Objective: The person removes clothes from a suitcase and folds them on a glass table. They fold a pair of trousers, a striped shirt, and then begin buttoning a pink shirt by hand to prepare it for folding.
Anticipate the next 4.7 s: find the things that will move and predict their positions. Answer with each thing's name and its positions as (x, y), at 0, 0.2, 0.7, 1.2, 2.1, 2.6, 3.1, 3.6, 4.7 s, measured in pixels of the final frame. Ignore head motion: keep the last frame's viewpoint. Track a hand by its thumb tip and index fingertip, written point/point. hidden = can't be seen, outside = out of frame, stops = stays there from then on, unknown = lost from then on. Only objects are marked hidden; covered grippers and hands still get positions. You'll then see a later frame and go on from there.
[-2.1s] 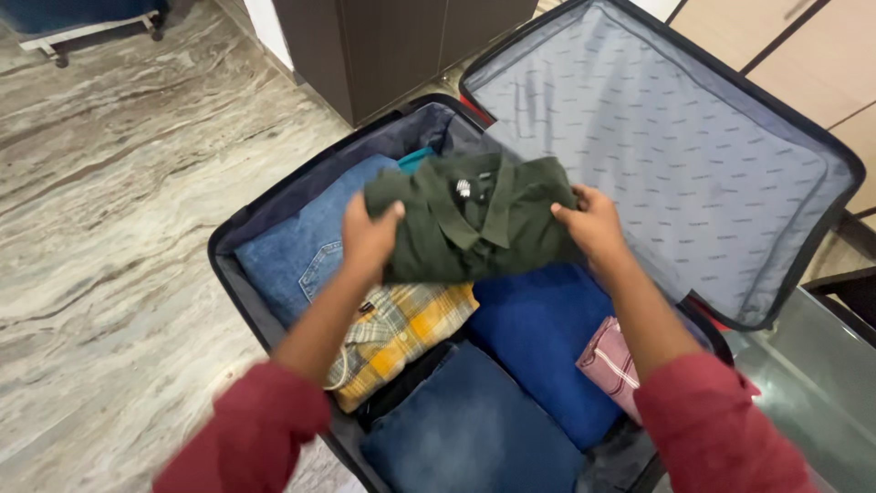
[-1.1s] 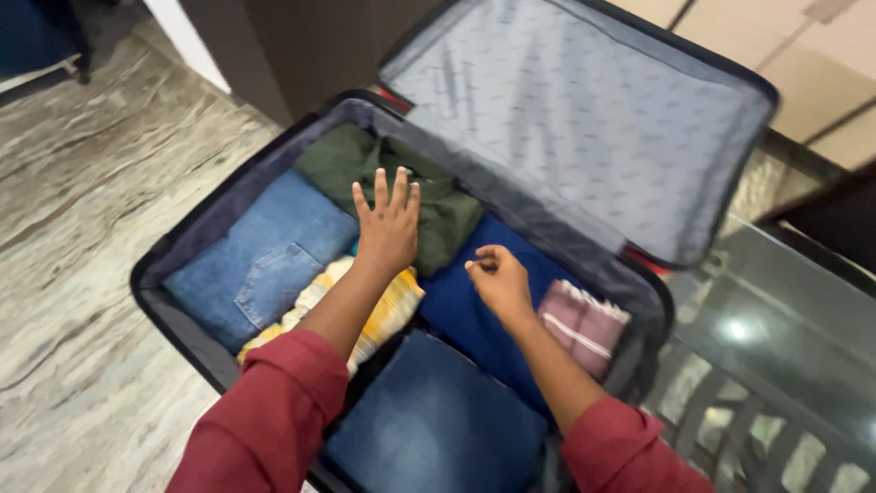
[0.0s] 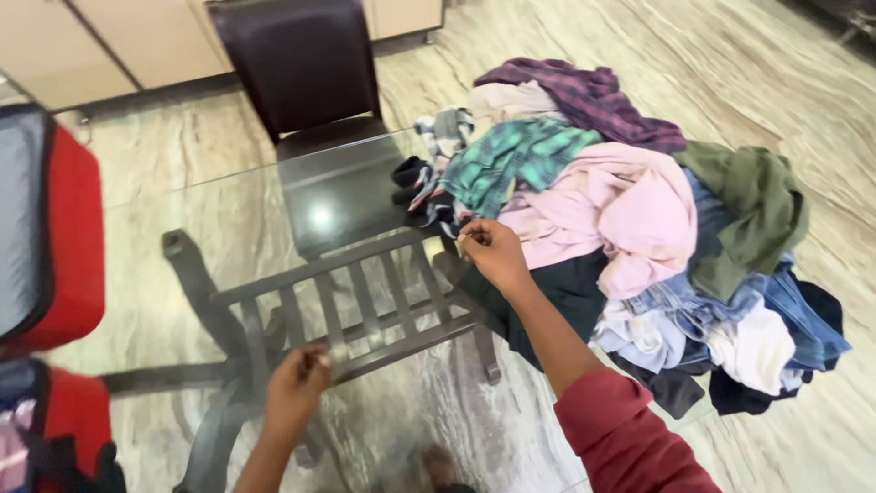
dark green trousers: (554, 301) (554, 301) (569, 301) (560, 316) (410, 430) (421, 393) (410, 407) (434, 445) (459, 452)
light pink shirt: (609, 212) (609, 212) (609, 212) (609, 212) (560, 388) (569, 248) (670, 268) outside outside
left hand: (325, 358)/(327, 350) (364, 388)/(367, 368) (343, 398)/(340, 384) (374, 442)/(366, 412) (379, 473)/(383, 442) (377, 438)/(366, 412) (382, 411)/(360, 391) outside (374, 479)/(358, 455)
right hand: (464, 238)/(464, 236) (539, 235)/(539, 229) (545, 292)/(562, 277) (564, 328)/(568, 323) (480, 365)/(494, 313) (627, 220)/(658, 194) (601, 282)/(623, 253) outside outside

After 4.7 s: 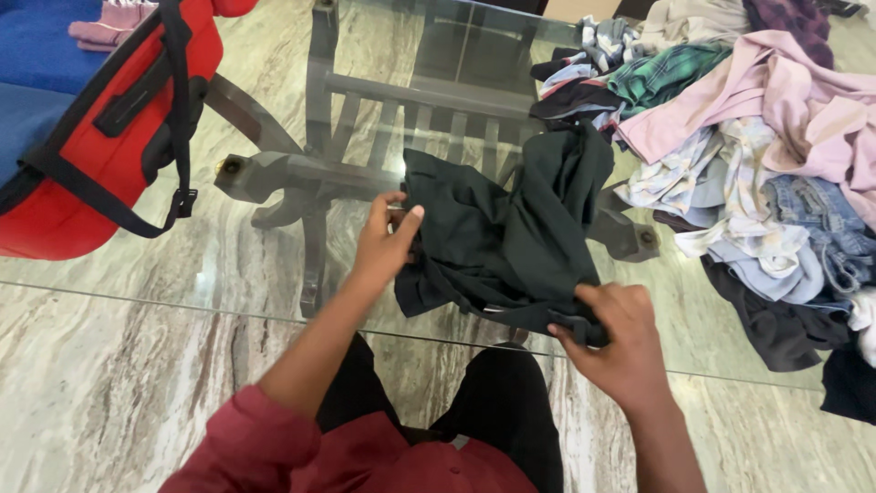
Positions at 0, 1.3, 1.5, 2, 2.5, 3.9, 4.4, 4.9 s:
dark green trousers: (506, 240) (469, 202) (459, 222) (450, 197) (458, 202) (540, 255) (559, 258) (549, 262)
left hand: (418, 214)/(407, 200) (330, 302)/(345, 249) (320, 311)/(334, 285) (502, 267)/(513, 246) (535, 304)/(514, 271) (435, 268)/(437, 256) (441, 256)/(449, 248) (503, 310)/(487, 300)
right hand: (557, 330)/(577, 293) (694, 207)/(695, 186) (671, 243)/(667, 217) (539, 247)/(549, 207) (532, 327)/(531, 277) (801, 123)/(804, 95) (850, 182)/(858, 159) unknown

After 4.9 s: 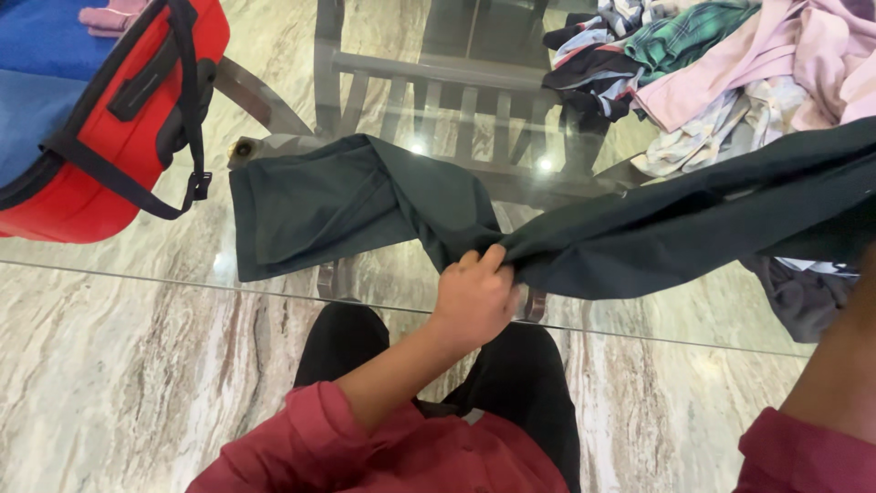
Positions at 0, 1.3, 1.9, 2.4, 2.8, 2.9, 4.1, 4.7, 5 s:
dark green trousers: (561, 244) (407, 131) (441, 147) (464, 114) (465, 110) (465, 116) (461, 149) (478, 172) (487, 175)
left hand: (513, 293)/(497, 282) (306, 153)/(323, 170) (408, 156)/(409, 153) (446, 115)/(441, 103) (443, 101)/(440, 90) (443, 97)/(439, 84) (492, 296)/(500, 260) (390, 287)/(399, 259) (413, 287)/(383, 258)

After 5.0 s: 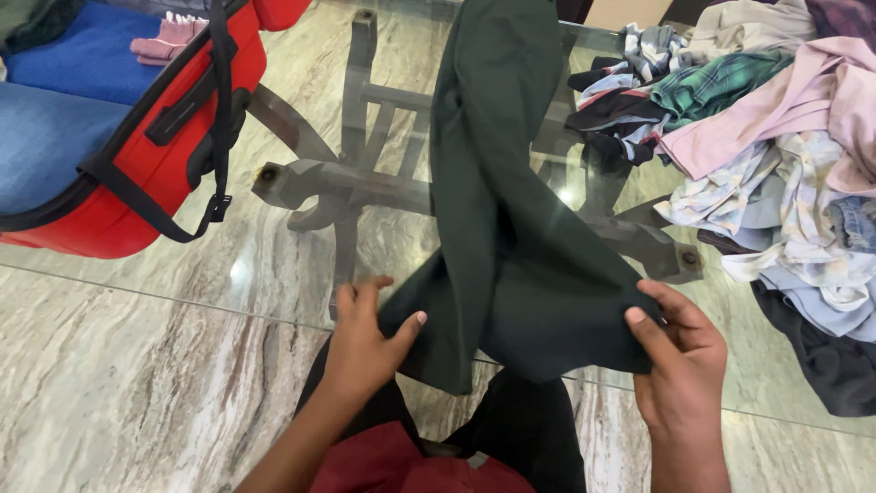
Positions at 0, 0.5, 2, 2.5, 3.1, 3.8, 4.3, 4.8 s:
dark green trousers: (500, 205) (506, 201) (483, 231) (484, 213) (476, 215) (476, 200) (529, 181) (514, 199)
left hand: (421, 313)/(393, 282) (467, 327)/(474, 296) (405, 346)/(392, 317) (437, 371)/(447, 349) (423, 349)/(427, 320) (529, 298)/(536, 221) (524, 273)/(523, 225) (527, 253)/(536, 253)
right hand: (630, 317)/(640, 288) (636, 323)/(672, 263) (502, 332)/(525, 295) (551, 323)/(549, 302) (490, 315)/(492, 277) (536, 315)/(551, 270) (866, 196)/(866, 171) unknown

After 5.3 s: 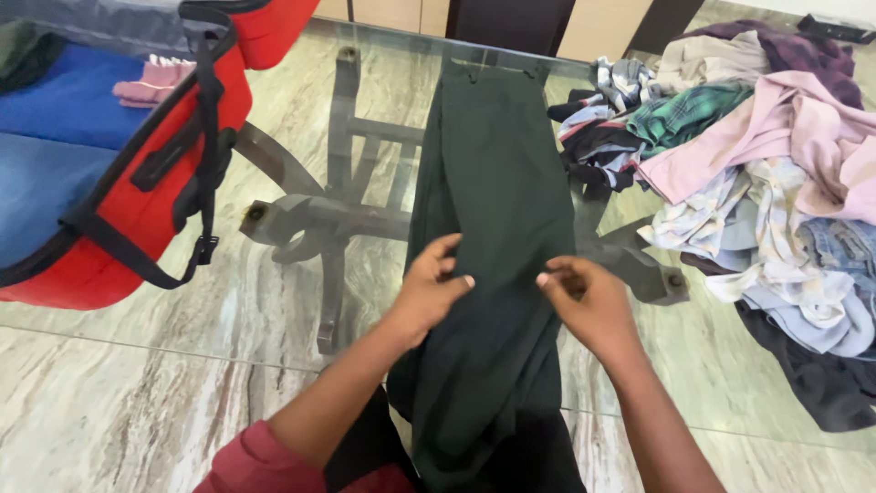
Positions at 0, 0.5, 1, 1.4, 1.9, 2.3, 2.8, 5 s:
dark green trousers: (493, 260) (475, 260) (474, 261) (469, 264) (487, 264) (512, 261) (531, 260) (474, 221)
left hand: (472, 281)/(463, 239) (426, 259)/(423, 251) (413, 246)/(397, 245) (414, 236)/(412, 243) (453, 258)/(456, 255) (477, 276)/(498, 262) (465, 269)/(485, 249) outside
right hand: (533, 278)/(534, 272) (489, 305)/(495, 278) (540, 282)/(565, 269) (532, 285)/(546, 276) (472, 304)/(492, 286) (496, 297)/(495, 269) (501, 303)/(502, 297) (594, 240)/(592, 215)

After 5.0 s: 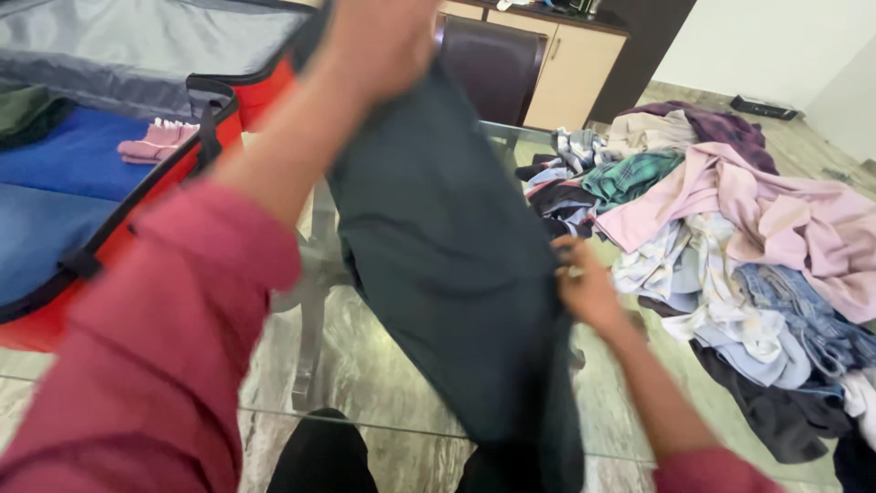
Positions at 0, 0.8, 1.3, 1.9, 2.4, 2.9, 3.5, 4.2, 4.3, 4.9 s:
dark green trousers: (452, 253) (443, 248) (445, 232) (432, 232) (437, 255) (432, 226) (426, 228) (419, 239) (424, 238) (434, 243)
left hand: (427, 27)/(428, 9) (417, 207)/(418, 186) (412, 170)/(415, 152) (427, 306)/(425, 286) (422, 294)/(412, 261) (399, 235)/(395, 210) (413, 347)/(372, 309) (413, 373)/(414, 365) (442, 399)/(434, 378) (409, 377)/(412, 349)
right hand: (562, 267)/(558, 245) (509, 245)/(499, 234) (494, 222)/(499, 205) (488, 225)/(490, 217) (448, 305)/(450, 272) (453, 249)/(455, 226) (484, 358)/(502, 355) (488, 251)/(477, 234) (491, 258)/(480, 244) (510, 356)/(501, 343)

